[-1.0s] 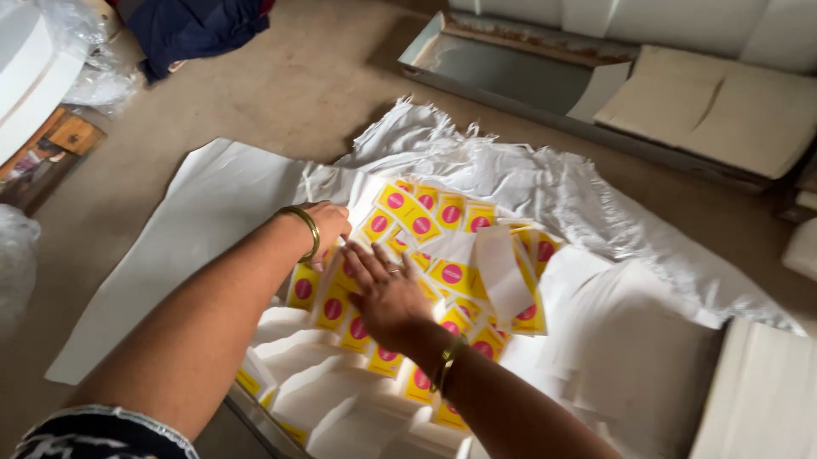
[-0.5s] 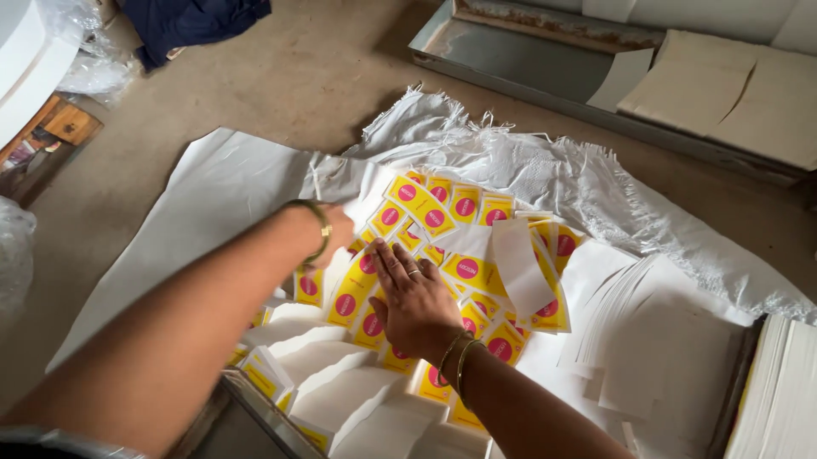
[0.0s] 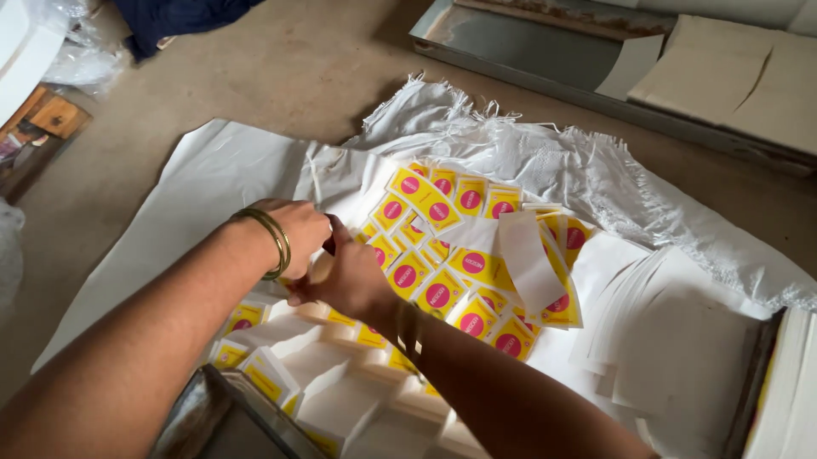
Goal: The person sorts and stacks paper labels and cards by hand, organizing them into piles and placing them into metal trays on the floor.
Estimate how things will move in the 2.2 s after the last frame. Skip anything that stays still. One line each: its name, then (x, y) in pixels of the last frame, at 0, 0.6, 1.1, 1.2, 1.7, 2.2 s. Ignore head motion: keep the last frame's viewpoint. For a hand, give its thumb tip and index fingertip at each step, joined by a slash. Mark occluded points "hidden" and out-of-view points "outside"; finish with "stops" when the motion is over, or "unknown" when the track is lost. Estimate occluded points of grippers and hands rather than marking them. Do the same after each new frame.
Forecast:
stack of yellow labels with pink circles: (317, 265) (302, 256) (389, 340) outside hidden hidden
right hand: (298, 301)/(329, 228) (301, 277)/(325, 258) (384, 347)/(400, 320) outside unknown

